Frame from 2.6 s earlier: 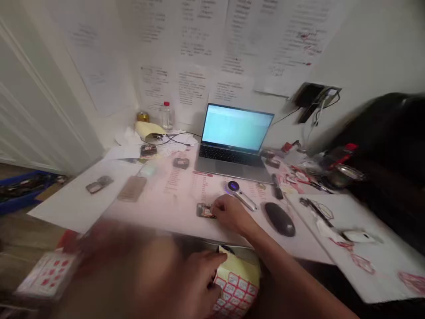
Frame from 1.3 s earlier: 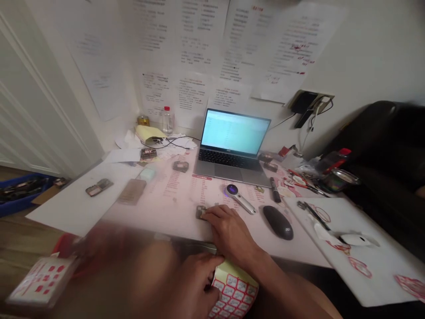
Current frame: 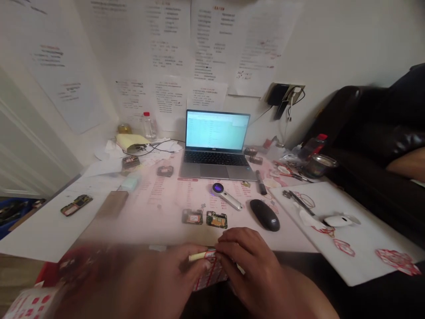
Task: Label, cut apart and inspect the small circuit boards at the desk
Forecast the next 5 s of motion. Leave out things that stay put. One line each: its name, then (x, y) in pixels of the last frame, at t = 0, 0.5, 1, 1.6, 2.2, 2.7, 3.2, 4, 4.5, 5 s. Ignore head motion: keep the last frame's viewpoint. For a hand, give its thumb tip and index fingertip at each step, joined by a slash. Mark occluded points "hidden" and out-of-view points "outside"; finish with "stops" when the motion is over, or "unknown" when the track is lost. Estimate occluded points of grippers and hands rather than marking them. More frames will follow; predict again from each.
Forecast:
sheet of red-bordered labels: (209, 269) (207, 273) (209, 279) (209, 292) (210, 308) (207, 291) (204, 287) (211, 305) (210, 303) (210, 302)
left hand: (203, 258)/(208, 255) (207, 258)/(210, 250) (204, 254)/(208, 250) (205, 255)/(210, 250) (205, 251)/(206, 269) unknown
right hand: (225, 250)/(214, 251) (225, 251)/(216, 252) (225, 257)/(216, 255) (230, 263)/(220, 265) (230, 266)/(222, 273) (229, 262)/(222, 269) (228, 264)/(221, 272) (230, 218)/(231, 226) (227, 220)/(231, 227) (227, 220)/(232, 227)

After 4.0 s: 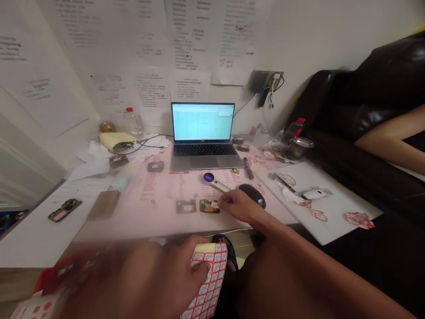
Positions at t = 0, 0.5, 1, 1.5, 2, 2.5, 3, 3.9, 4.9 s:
sheet of red-bordered labels: (208, 280) (207, 278) (207, 276) (208, 277) (210, 249) (208, 237) (209, 239) stops
left hand: (209, 262)/(212, 250) (206, 263)/(211, 249) (206, 263)/(211, 250) (203, 264)/(210, 249) (200, 255)/(212, 243) (198, 243)/(212, 239) (197, 242)/(212, 235) (199, 246)/(212, 237) (198, 248)/(212, 239)
right hand: (221, 203)/(222, 210) (218, 206)/(223, 212) (219, 206)/(224, 212) (220, 205)/(221, 214) (220, 205)/(219, 212) (220, 206)/(218, 212) (221, 205)/(220, 212) (222, 208)/(227, 214) (211, 209)/(218, 205)

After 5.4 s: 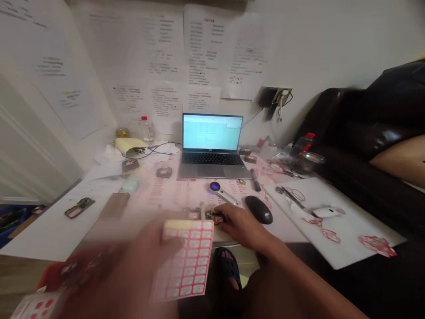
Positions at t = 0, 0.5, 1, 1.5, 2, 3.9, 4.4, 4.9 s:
sheet of red-bordered labels: (185, 259) (135, 206) stops
small dark circuit board with copper patch: (214, 216) (214, 218) (199, 212) (193, 214) (196, 210) hidden hidden hidden
left hand: (182, 238)/(183, 220) (124, 194)/(125, 173) (181, 220)/(184, 204) (181, 214)/(183, 205) (182, 197)/(184, 199) unknown
right hand: (223, 224)/(213, 215) (221, 222)/(213, 218) (206, 216)/(200, 212) (197, 219)/(194, 217) (200, 216)/(195, 208) (248, 156)/(248, 153) (246, 158)/(246, 154) (246, 164)/(245, 161)

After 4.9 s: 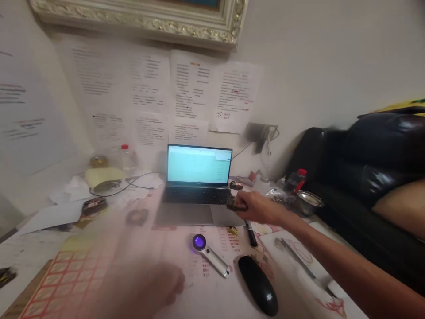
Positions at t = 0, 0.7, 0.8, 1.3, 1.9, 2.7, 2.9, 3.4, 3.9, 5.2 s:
stack of dark circuit boards: (236, 204) (158, 306) (158, 305) (157, 298) (157, 299) (160, 299) (159, 300) (161, 299) (155, 300) (249, 196)
left hand: (173, 273)/(172, 275) outside/(164, 284) outside/(163, 293) (152, 310)/(164, 283) (156, 309)/(164, 278) (155, 318)/(166, 281) (155, 317)/(165, 279) (155, 317)/(166, 278) (155, 315)/(161, 273) (133, 223)/(133, 218)
right hand: (239, 210)/(238, 208) outside/(164, 287) (176, 317)/(182, 263) (169, 298)/(174, 266) (173, 313)/(165, 301) (169, 313)/(166, 298) (169, 311)/(161, 300) (171, 311)/(164, 299) (169, 308)/(163, 284) (250, 202)/(255, 201)

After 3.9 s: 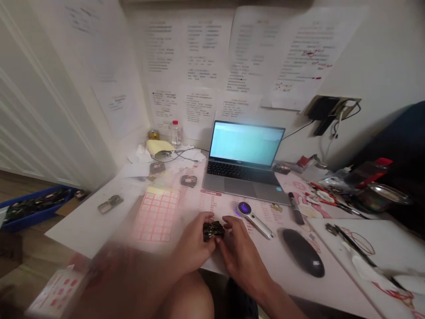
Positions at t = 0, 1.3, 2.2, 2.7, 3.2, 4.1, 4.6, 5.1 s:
stack of dark circuit boards: (213, 230) (300, 176) (294, 180) stops
small black circuit board with orange patch and label: hidden (191, 176) (195, 214) (195, 214) (195, 213) (196, 209) (193, 200) (202, 227)
small labelled circuit board: hidden hidden (189, 179) (194, 173) (203, 173) (216, 211) (216, 211) (205, 187)
small dark circuit board: (189, 181) (189, 181) (189, 181) (189, 181) (191, 181) (214, 212) (214, 212) (204, 188)
left hand: (212, 240)/(214, 216) (191, 178)/(188, 176) (197, 225)/(199, 208) (188, 222)/(194, 212) (183, 187)/(193, 183) (192, 208)/(196, 207) (190, 202)/(196, 197) (194, 231)/(203, 226)
right hand: (224, 238)/(220, 222) (299, 181)/(308, 180) (209, 181)/(206, 177) (198, 178)/(198, 176) (208, 180)/(208, 176) (228, 220)/(222, 213) (227, 221)/(219, 210) (212, 194)/(209, 190)

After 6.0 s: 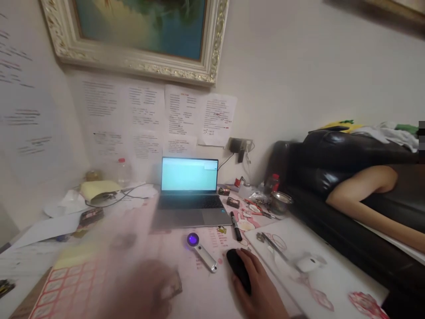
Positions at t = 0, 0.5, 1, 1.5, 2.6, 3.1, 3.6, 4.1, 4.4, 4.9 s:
small black circuit board with orange patch and label: (172, 284) (171, 285) (171, 284) (170, 284) (170, 284) (170, 284) (169, 276) (171, 278) stops
left hand: (162, 301)/(177, 277) (162, 297)/(176, 276) (163, 295)/(175, 275) (166, 291)/(174, 274) (166, 293)/(174, 275) (167, 293)/(173, 275) (162, 285)/(170, 272) (157, 290)/(172, 274) stops
right hand: (236, 273)/(234, 250) (238, 271)/(231, 252) (238, 267)/(232, 250) (239, 264)/(234, 249) (238, 264)/(234, 249) (237, 265)/(233, 248) (237, 225)/(237, 215) (188, 203)/(188, 197) (186, 200)/(187, 195) (188, 197)/(189, 191)

